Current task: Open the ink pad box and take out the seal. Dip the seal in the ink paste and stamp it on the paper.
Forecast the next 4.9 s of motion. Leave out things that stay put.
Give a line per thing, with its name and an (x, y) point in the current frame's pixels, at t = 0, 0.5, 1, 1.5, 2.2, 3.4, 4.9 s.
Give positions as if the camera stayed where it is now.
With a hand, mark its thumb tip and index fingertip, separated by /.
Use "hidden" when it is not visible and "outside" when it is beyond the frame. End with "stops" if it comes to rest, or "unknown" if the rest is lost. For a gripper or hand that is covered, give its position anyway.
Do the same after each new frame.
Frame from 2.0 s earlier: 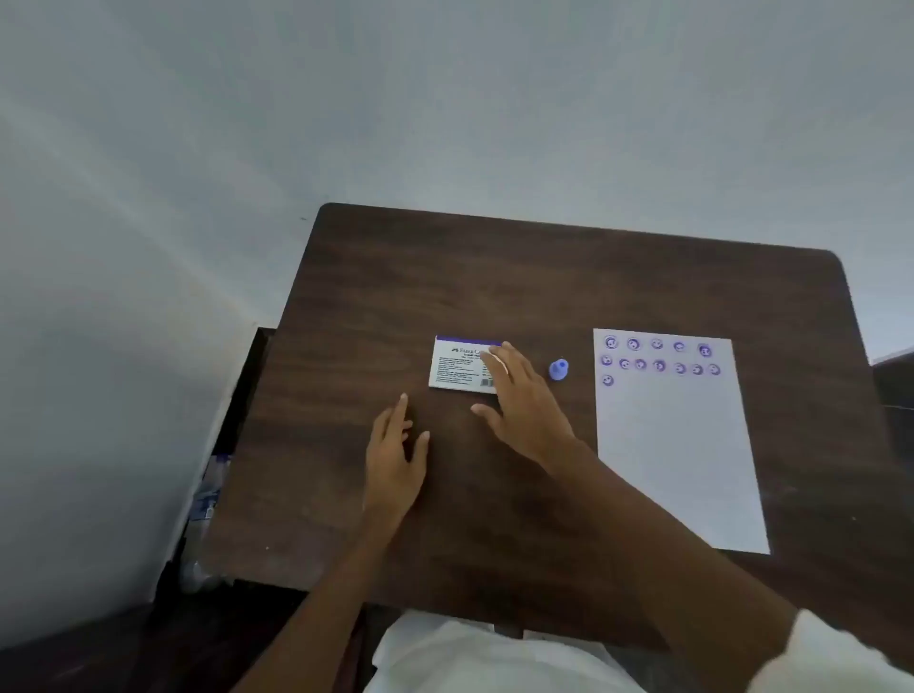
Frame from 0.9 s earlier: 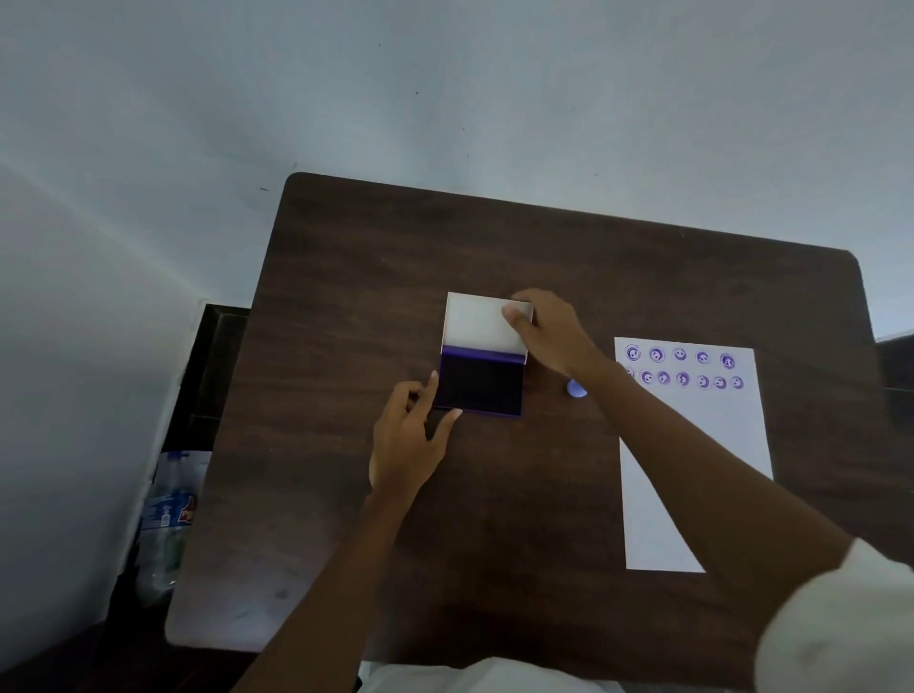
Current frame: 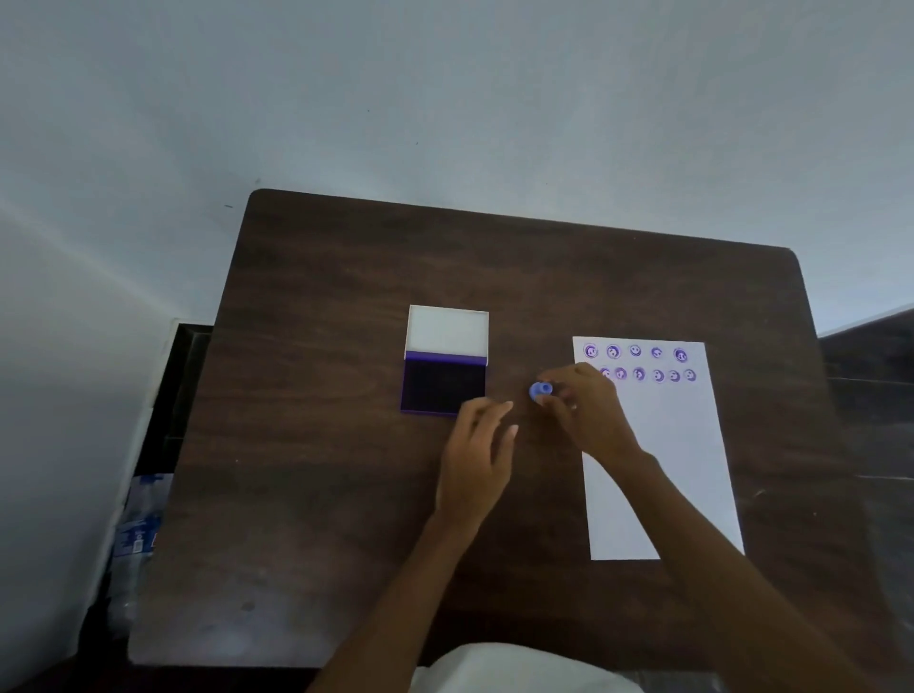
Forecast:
small blue seal stamp: (543, 390) (544, 389) (556, 387) (581, 380) (472, 382) (426, 378) (472, 381)
left hand: (510, 426)/(507, 403) (541, 403)/(527, 391) (536, 403)/(527, 395) (548, 398)/(526, 382) (422, 413)/(380, 364) (425, 412)/(399, 376) (425, 412)/(396, 373)
right hand: (538, 393)/(542, 383) (545, 391)/(550, 384) (566, 387)/(561, 381) (587, 379)/(590, 369) (469, 381)/(469, 376) (422, 392)/(417, 366) (482, 396)/(460, 376)

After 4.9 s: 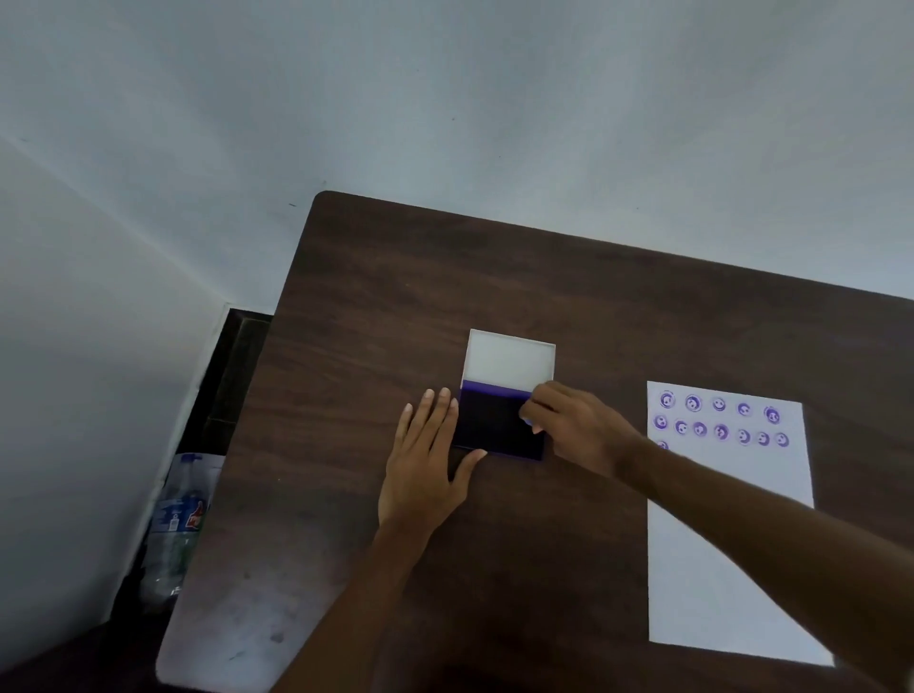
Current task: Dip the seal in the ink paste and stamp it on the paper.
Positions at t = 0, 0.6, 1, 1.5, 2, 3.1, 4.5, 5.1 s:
small blue seal stamp: (531, 421) (676, 468) (700, 458) (691, 455) (681, 453) (779, 482) (561, 443) (711, 452)
left hand: (477, 449)/(449, 401) (531, 499)/(506, 441) (660, 569)/(658, 510) (664, 573)/(655, 516) (667, 574)/(655, 515) (561, 509)/(546, 453) (488, 473)/(443, 411) (662, 563)/(648, 505)
right hand: (541, 440)/(520, 415) (675, 468)/(676, 459) (696, 471)/(703, 447) (683, 471)/(691, 444) (681, 483)/(683, 448) (770, 480)/(777, 467) (562, 450)/(558, 436) (701, 463)/(714, 442)

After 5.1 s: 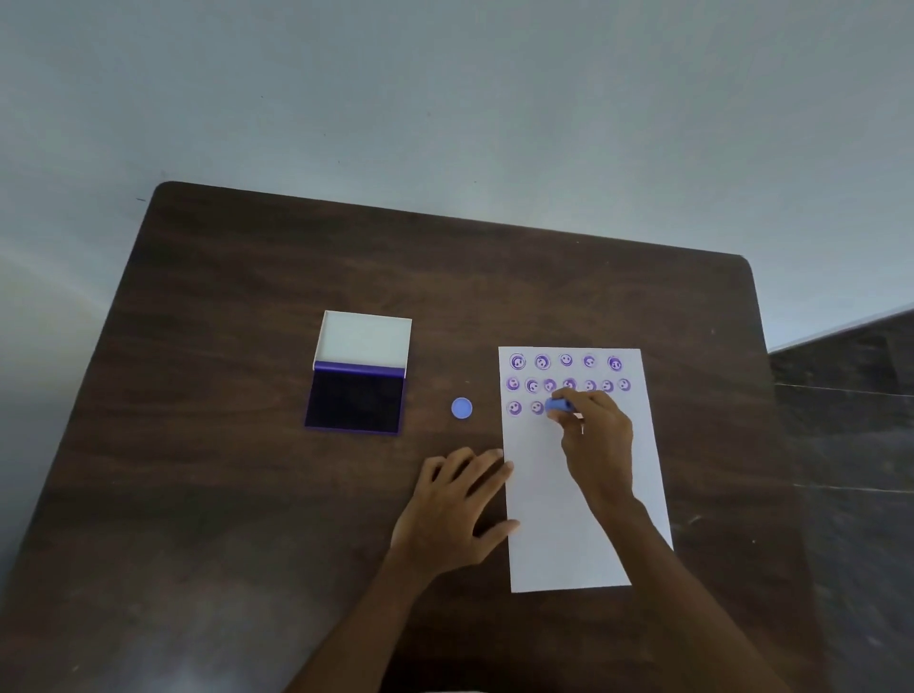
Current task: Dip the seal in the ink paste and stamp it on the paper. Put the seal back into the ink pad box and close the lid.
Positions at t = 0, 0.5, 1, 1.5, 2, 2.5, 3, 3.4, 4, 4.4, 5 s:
small blue seal stamp: (557, 406) (546, 405) (541, 405) (540, 406) (535, 407) (533, 407) (627, 416) (552, 436) (467, 406) (462, 407) hidden
left hand: (513, 515)/(505, 464) (513, 517)/(505, 465) (514, 518)/(506, 467) (514, 518)/(505, 467) (513, 517)/(504, 467) (512, 515)/(504, 469) (492, 473)/(482, 430) (469, 434)/(446, 393) (458, 427)/(441, 403) (460, 437)/(445, 402) (330, 360)/(334, 336)
right hand: (549, 417)/(559, 396) (541, 418)/(545, 397) (533, 421)/(543, 398) (532, 423)/(542, 399) (534, 432)/(539, 402) (535, 434)/(534, 402) (614, 414)/(621, 404) (545, 438)/(553, 425) (461, 428)/(479, 405) (454, 425)/(467, 408) (420, 357)/(430, 331)

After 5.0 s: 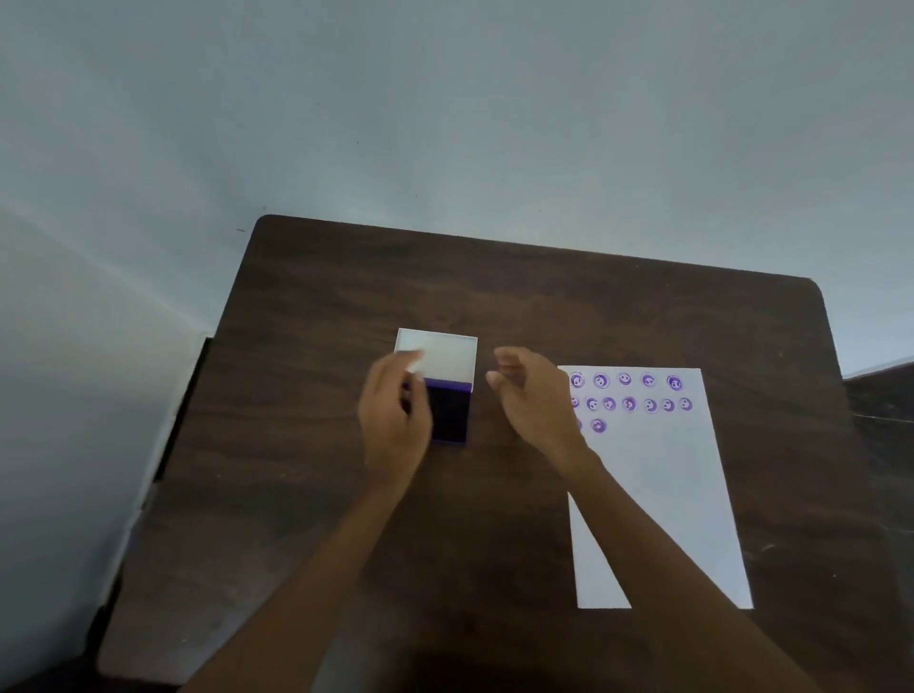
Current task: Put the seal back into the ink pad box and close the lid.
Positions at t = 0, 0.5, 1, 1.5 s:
purple ink pad box with white lid: (437, 386) (429, 386) (426, 408) (424, 412)
left hand: (412, 372)/(416, 350) (380, 355)/(376, 343) (375, 404)/(384, 389) (384, 442)/(382, 410)
right hand: (491, 372)/(499, 348) (462, 372)/(485, 349) (465, 446)/(466, 408) (459, 460)/(463, 416)

